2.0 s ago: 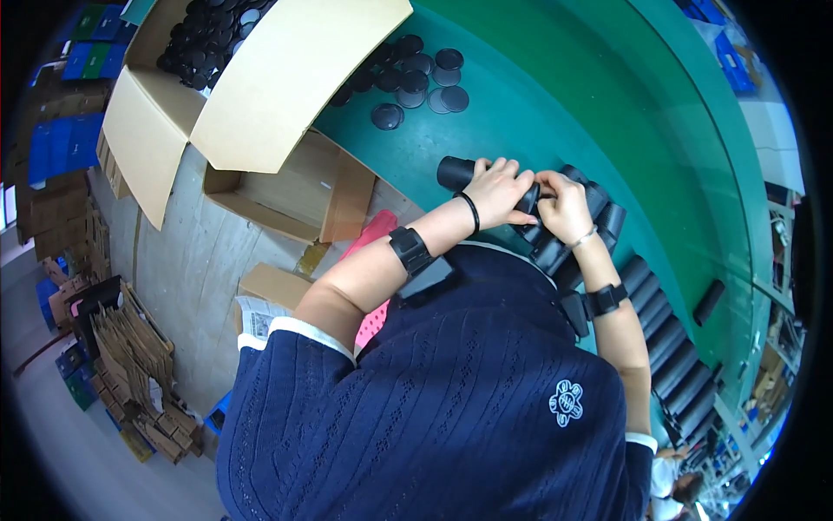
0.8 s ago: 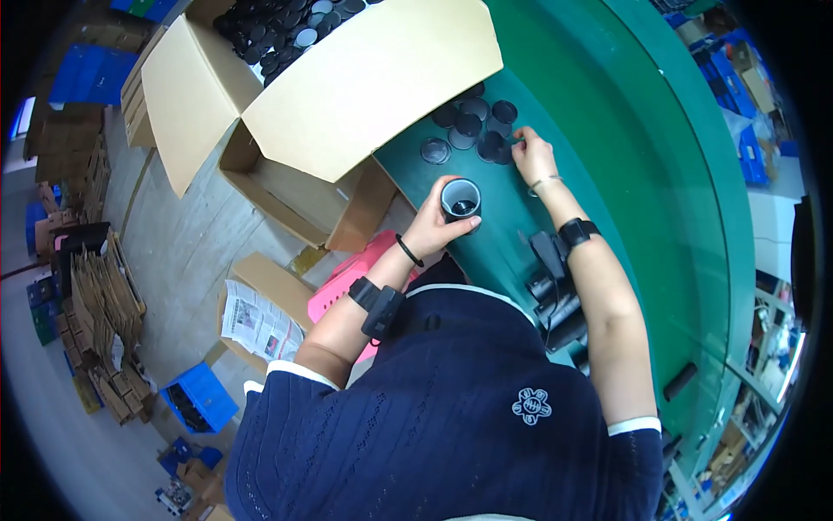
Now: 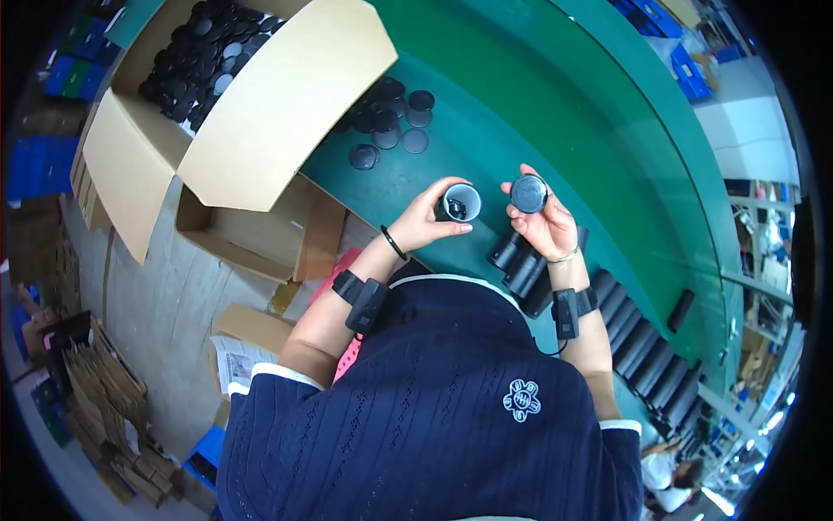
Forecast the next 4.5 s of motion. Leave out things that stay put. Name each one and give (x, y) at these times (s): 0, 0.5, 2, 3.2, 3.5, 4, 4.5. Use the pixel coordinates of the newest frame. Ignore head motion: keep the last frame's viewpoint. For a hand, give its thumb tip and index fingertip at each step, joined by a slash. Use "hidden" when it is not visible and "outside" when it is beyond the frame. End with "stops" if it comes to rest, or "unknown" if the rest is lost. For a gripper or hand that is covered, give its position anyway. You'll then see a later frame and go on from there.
black tube: (456, 204) (475, 217) (472, 222) (475, 219) (476, 236) (489, 223) (499, 201)
round black cap: (528, 194) (521, 227) (501, 221) (487, 221) (486, 249) (495, 218) (486, 173)
left hand: (469, 229)/(470, 183) (486, 237)/(483, 193) (506, 233)/(501, 201) (500, 237)/(493, 190) (492, 264)/(489, 205) (497, 241)/(485, 192) (494, 180)/(492, 156)
right hand: (554, 195)/(523, 163) (525, 239)/(517, 200) (502, 241)/(507, 204) (492, 221)/(484, 203) (492, 238)/(481, 226) (507, 213)/(496, 202) (505, 217)/(512, 176)

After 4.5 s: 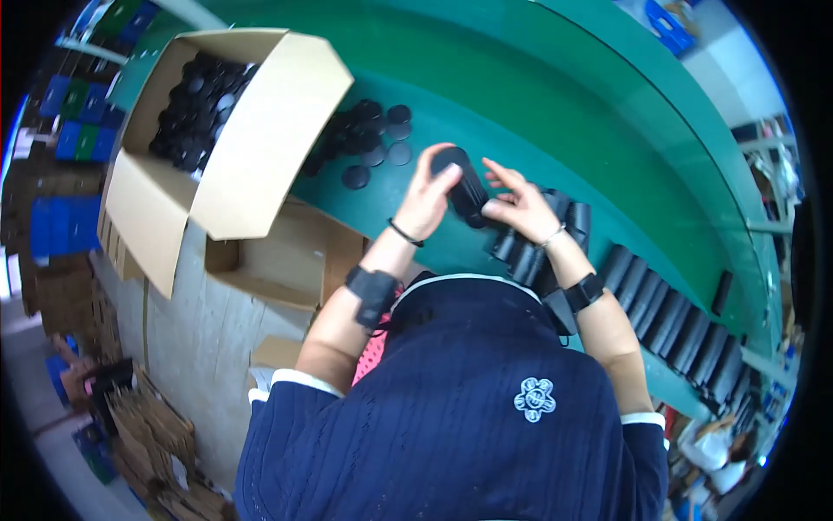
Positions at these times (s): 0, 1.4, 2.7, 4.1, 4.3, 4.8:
black tube: (462, 186) (471, 200) (480, 187) stops
left hand: (462, 169)/(459, 147) (477, 193)/(451, 162) (579, 262)/(588, 228) (582, 269)/(586, 230) (578, 281)/(589, 247) (576, 294)/(591, 256)
right hand: (487, 204)/(487, 163) (601, 239)/(612, 221) (586, 267)/(601, 236) (596, 256)/(595, 234) (590, 274)/(593, 247) (588, 281)/(592, 258)

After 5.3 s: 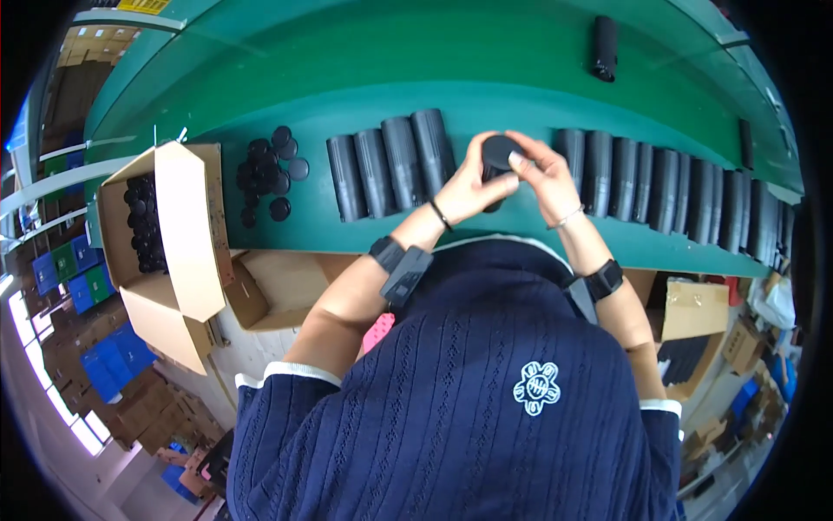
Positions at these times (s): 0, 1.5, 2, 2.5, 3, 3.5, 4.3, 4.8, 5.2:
black tube: (433, 152) (433, 152) (433, 152) (433, 152) (433, 152) (435, 156) (479, 151) (477, 163) (471, 165)
black tube: (496, 169) (483, 178) (492, 177) (503, 177) (515, 163) (571, 64) (637, 47) stops
round black cap: hidden hidden hidden hidden hidden hidden (560, 142) (580, 171) (576, 177)
left hand: (513, 175)/(499, 137) (513, 206)/(507, 172) (512, 226)/(509, 177) (523, 183)/(509, 130) (521, 181)/(506, 136) (445, 134)/(421, 111) (495, 179)/(481, 130) (492, 187)/(480, 138) (492, 167)/(467, 125)
right hand: (512, 161)/(508, 136) (516, 198)/(511, 166) (523, 198)/(516, 186) (507, 189)/(514, 131) (513, 191)/(518, 132) (556, 77)/(578, 61) (562, 180)/(577, 133) (564, 182)/(581, 147) (561, 177)/(579, 151)

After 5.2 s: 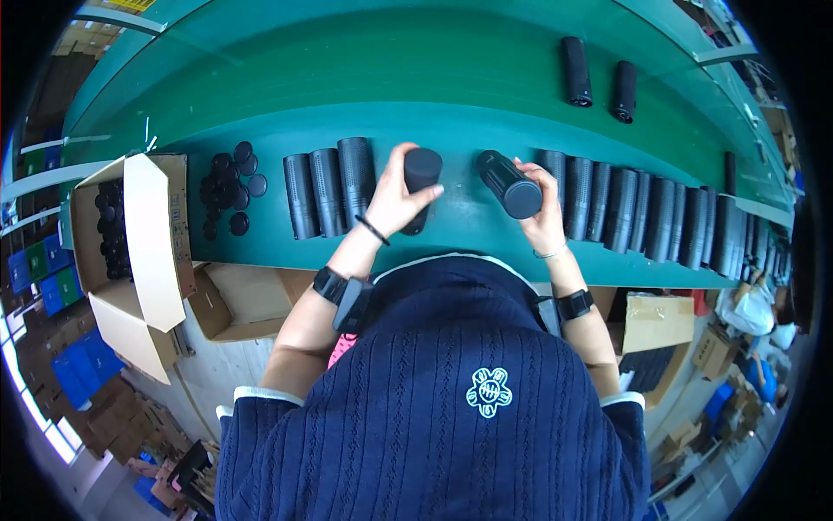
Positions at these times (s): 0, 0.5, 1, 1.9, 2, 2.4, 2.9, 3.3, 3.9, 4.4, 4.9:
black tube: (418, 189) (402, 174) stops
black tube: (509, 184) (482, 190) (472, 199) (473, 202) (474, 204) (473, 203) (475, 198) (474, 185) (456, 213) (445, 232) (290, 276)
round black cap: (523, 199) (490, 184) (476, 195) (479, 201) (480, 203) (479, 200) (480, 192) (482, 179) (497, 207) (494, 212) (277, 175)
left hand: (439, 190)/(417, 149) (488, 216)/(484, 153) (479, 225)/(475, 176) (479, 225)/(475, 177) (480, 226)/(473, 179) (481, 226)/(476, 181) (478, 222)/(474, 169) (482, 204)/(475, 159) (488, 230)/(487, 188) (473, 246)/(471, 208) (338, 258)/(315, 223)
right hand: (509, 200)/(527, 174) (495, 214)/(492, 164) (473, 225)/(483, 171) (470, 229)/(483, 175) (471, 226)/(485, 176) (469, 228)/(484, 173) (468, 217)/(485, 166) (471, 205)/(484, 158) (501, 221)/(498, 184) (508, 215)/(492, 194) (270, 166)/(261, 166)

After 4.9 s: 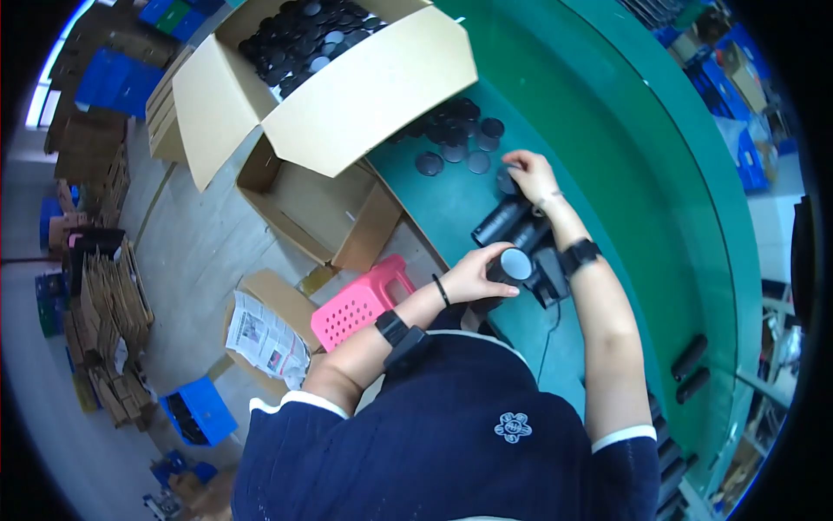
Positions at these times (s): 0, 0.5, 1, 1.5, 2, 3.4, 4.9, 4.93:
black tube: (577, 281) (577, 281) (577, 281) (577, 281) (577, 281) (577, 281) (563, 277) (559, 276)
black tube: (501, 277) (411, 253) (522, 287) (605, 348) (599, 362) (585, 355) (663, 325) (669, 328)
round black cap: hidden (432, 165) (560, 264) (630, 378) (607, 370) (586, 370) hidden hidden
left hand: (515, 294)/(516, 250) (424, 255)/(419, 224) (525, 301)/(548, 266) (589, 368)/(615, 340) (578, 375)/(606, 348) (576, 384)/(606, 354) (599, 270)/(599, 241) (589, 269)/(598, 243)
right hand: (513, 169)/(505, 159) (436, 178)/(430, 147) (560, 288)/(575, 242) (642, 398)/(644, 363) (598, 384)/(623, 363) (592, 371)/(597, 356) (627, 331)/(653, 317) (639, 330)/(663, 320)

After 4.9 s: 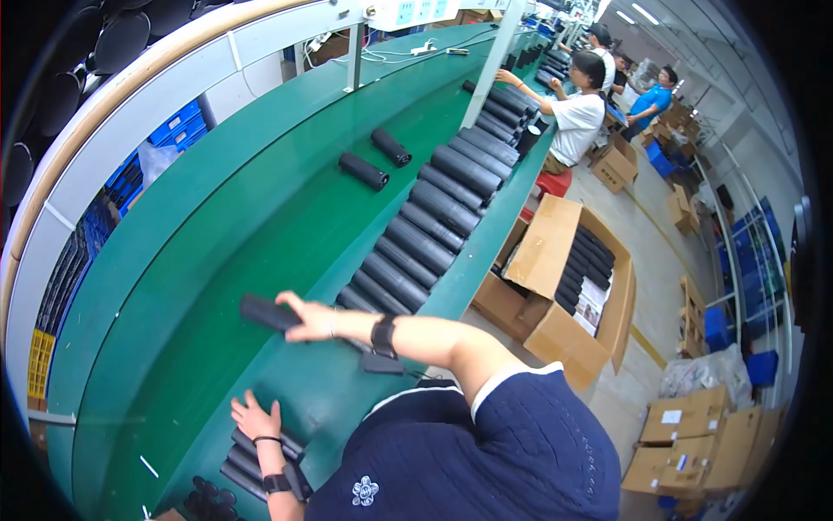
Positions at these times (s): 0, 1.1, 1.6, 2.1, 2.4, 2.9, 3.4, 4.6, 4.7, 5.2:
black tube: (255, 449) (255, 449) (255, 449) (255, 449) (255, 449) (255, 449) (255, 449) (261, 444) (263, 442) (278, 419)
black tube: (277, 439) (297, 403) (312, 409) (300, 417) (297, 396) (294, 415) (302, 407) (269, 331) (268, 316) (265, 272)
black tube: (275, 315) (294, 241) stops
left hand: (268, 397)/(246, 388) (319, 403)/(291, 383) (342, 400)/(313, 382) (316, 412)/(294, 391) (326, 396)/(289, 374) (319, 417)/(291, 393) (323, 403)/(290, 392) (270, 418)/(231, 414) (272, 425)/(231, 420) (303, 416)/(274, 399)
right hand: (296, 338)/(282, 302) (298, 386)/(294, 385) (321, 386)/(311, 385) (296, 394)/(296, 397) (301, 375)/(300, 376) (330, 414)/(305, 393) (331, 412)/(303, 393) (299, 350)/(286, 312) (292, 332)/(284, 294) (273, 322)/(271, 317)

